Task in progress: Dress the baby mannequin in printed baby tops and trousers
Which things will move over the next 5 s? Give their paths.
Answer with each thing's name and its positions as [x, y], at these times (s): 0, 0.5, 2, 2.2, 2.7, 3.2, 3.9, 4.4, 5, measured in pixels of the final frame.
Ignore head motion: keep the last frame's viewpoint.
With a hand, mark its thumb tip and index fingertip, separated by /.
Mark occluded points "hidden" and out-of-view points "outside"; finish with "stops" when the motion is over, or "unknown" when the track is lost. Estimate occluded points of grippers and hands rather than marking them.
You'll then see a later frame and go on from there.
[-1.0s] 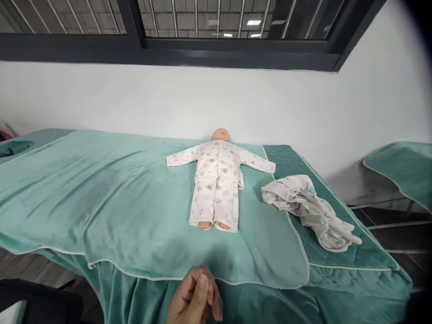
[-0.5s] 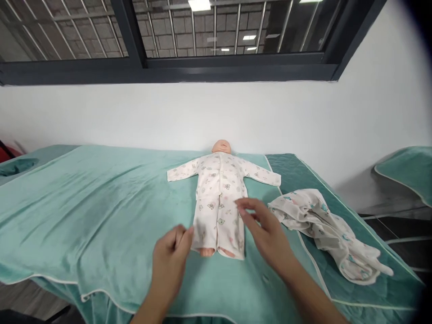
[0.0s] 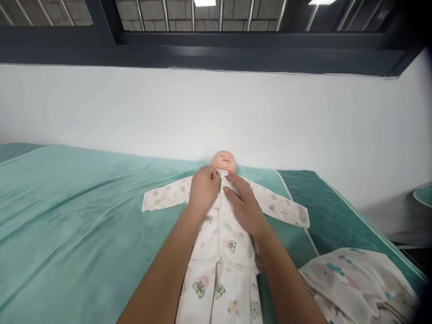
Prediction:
left hand: [216, 176]/[212, 182] [220, 176]/[210, 184] [217, 197]/[205, 209] [217, 197]/[205, 209] [218, 199]/[206, 210] [217, 198]/[206, 209] [221, 202]/[203, 211] [223, 220]/[208, 217] [223, 221]/[215, 221]
right hand: [228, 187]/[225, 177] [226, 188]/[222, 179] [233, 200]/[225, 195] [230, 202]/[224, 194] [228, 195]/[224, 196] [228, 192]/[228, 195] [233, 194]/[232, 206] [228, 219]/[227, 217] [228, 218]/[227, 219]

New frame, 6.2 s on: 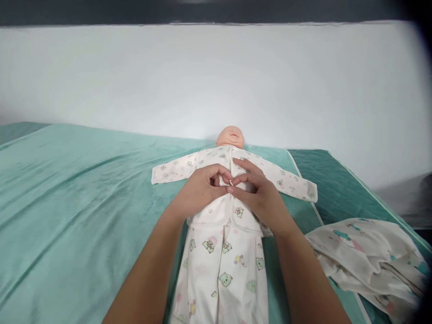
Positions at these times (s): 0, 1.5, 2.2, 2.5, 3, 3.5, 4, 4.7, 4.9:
baby mannequin: [227, 204] [227, 204] [227, 204] [227, 204] [224, 195] [240, 196] [232, 198] [232, 186] [232, 186]
white printed baby top: [229, 187] [266, 194] [262, 193] [192, 196] [191, 194] [201, 190] [194, 194] [272, 191] [268, 192]
left hand: [234, 187]/[232, 184] [186, 162]/[195, 155] [187, 165]/[192, 156] [188, 167]/[192, 157] [184, 167]/[190, 157] [176, 172]/[182, 156] [185, 168]/[189, 157] [189, 171]/[195, 164] [221, 154]/[219, 159]
right hand: [230, 187]/[232, 187] [274, 166]/[264, 162] [253, 155]/[249, 153] [194, 163]/[192, 159] [193, 167]/[190, 157] [213, 153]/[204, 149] [218, 153]/[215, 149] [279, 176]/[277, 163] [269, 175]/[272, 163]

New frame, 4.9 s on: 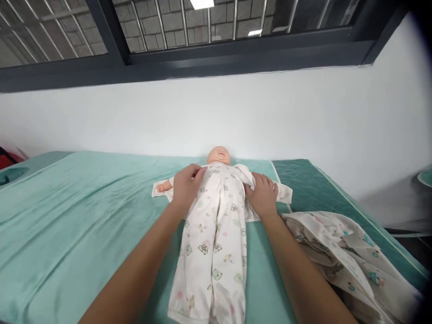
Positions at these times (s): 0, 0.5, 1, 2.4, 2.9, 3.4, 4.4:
baby mannequin: [219, 194] [211, 183] [207, 179] [204, 187] [205, 196] stops
white printed baby trousers: [214, 237] [214, 237] [214, 237] [214, 237] [201, 240] [201, 246] [204, 256]
left hand: [204, 170]/[204, 174] [252, 184]/[255, 181] [240, 178]/[245, 175] [250, 186]/[250, 177] [193, 180]/[193, 173] [194, 185]/[191, 182] [181, 188]/[188, 193]
right hand: [250, 185]/[252, 174] [258, 184]/[260, 176] [265, 184]/[264, 177] [278, 183]/[280, 173] [218, 199]/[219, 182] [204, 193]/[213, 172] [233, 201]/[241, 215]

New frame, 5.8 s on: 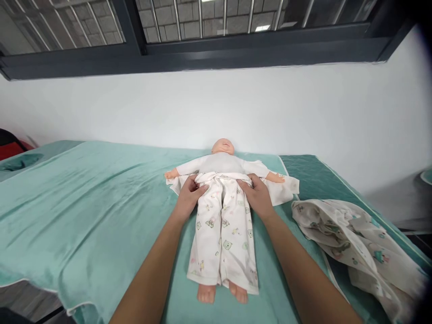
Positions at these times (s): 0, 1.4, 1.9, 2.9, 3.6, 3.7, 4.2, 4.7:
left hand: [208, 185]/[204, 177] [206, 192]/[201, 197] [206, 190]/[202, 196] [207, 189]/[203, 194] [207, 188]/[204, 192] [207, 188]/[204, 191] [208, 185]/[205, 189] [210, 179]/[206, 181]
right hand: [239, 181]/[242, 184] [236, 191]/[243, 172] [235, 192]/[232, 180] [235, 189]/[232, 177] [234, 188]/[237, 173] [234, 188]/[237, 172] [234, 186]/[236, 171] [237, 179]/[248, 173]

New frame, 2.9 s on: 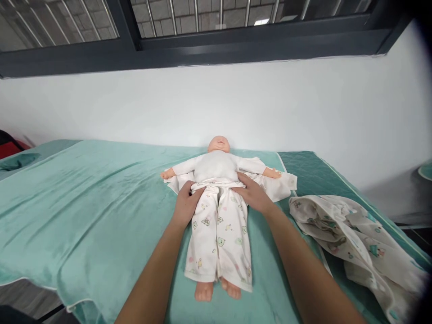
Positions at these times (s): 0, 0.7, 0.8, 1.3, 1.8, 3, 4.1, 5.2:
white printed baby trousers: [218, 229] [219, 229] [219, 229] [219, 226] [220, 220] [221, 227] [220, 232] [221, 246]
left hand: [204, 186]/[200, 192] [204, 186]/[201, 190] [204, 185]/[201, 189] [205, 183]/[202, 186] [208, 176]/[204, 178] [202, 195]/[200, 200] [203, 203]/[203, 204] [207, 239]/[205, 239]
right hand: [232, 186]/[229, 174] [231, 185]/[235, 170] [232, 185]/[234, 169] [232, 183]/[234, 168] [235, 176]/[246, 169] [239, 189]/[242, 186] [231, 218]/[240, 212] [226, 274]/[236, 244]

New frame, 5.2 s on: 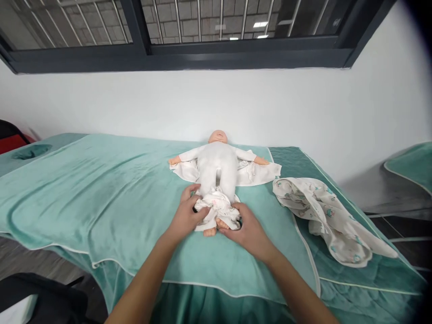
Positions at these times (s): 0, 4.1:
left hand: [206, 206]/[204, 207] [253, 205]/[245, 160]
right hand: [220, 227]/[228, 209] [240, 164]/[236, 127]

